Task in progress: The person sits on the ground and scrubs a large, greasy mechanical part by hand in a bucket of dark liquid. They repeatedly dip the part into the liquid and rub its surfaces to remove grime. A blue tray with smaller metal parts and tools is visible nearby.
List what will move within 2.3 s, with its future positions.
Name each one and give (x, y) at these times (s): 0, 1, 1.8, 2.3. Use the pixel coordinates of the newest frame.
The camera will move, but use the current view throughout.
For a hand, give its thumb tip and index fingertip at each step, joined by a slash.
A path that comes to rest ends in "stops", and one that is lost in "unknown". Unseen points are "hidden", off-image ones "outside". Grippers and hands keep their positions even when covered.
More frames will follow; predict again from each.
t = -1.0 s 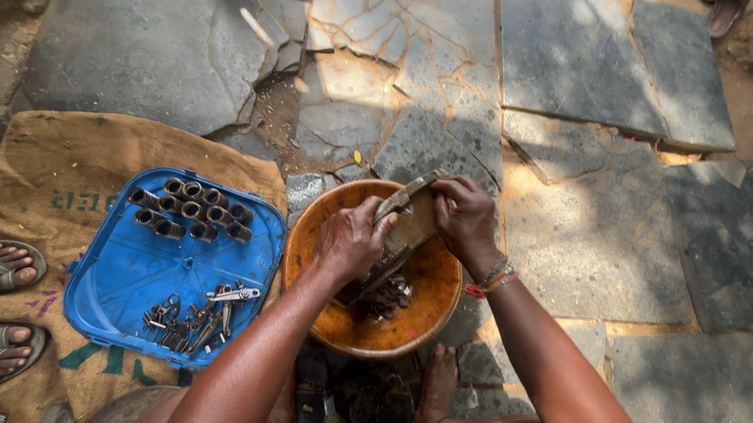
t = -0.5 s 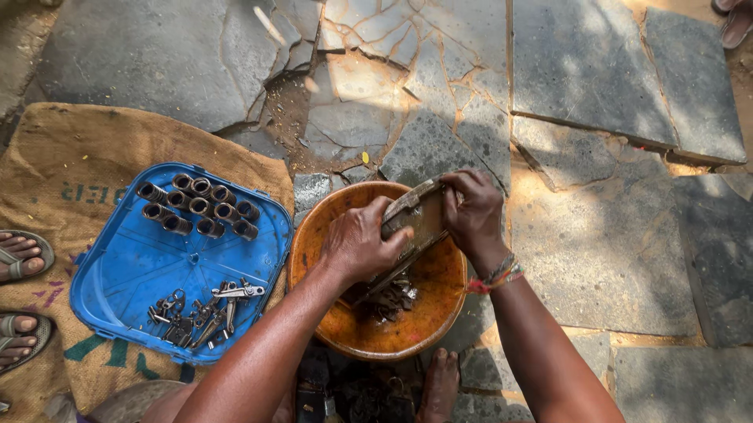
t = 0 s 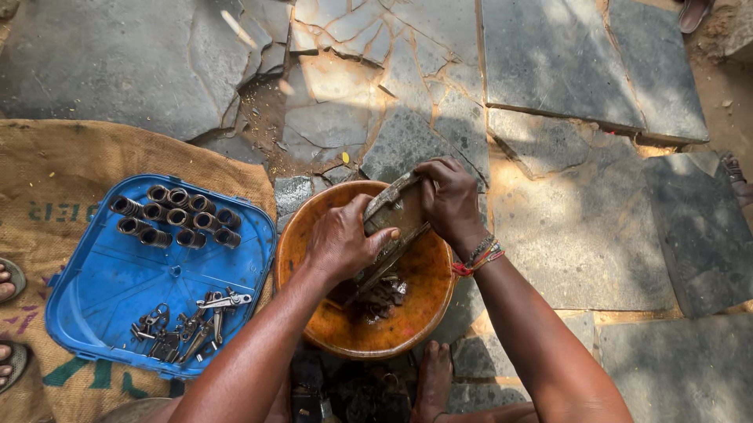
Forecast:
large greasy metal machine part: (388, 233) (399, 212) stops
left hand: (397, 231)/(374, 200) (369, 217)/(370, 173) (374, 208)/(374, 172) (386, 208)/(382, 175)
right hand: (412, 174)/(408, 173) (355, 211)/(342, 199) (356, 212)/(353, 197) (380, 214)/(382, 197)

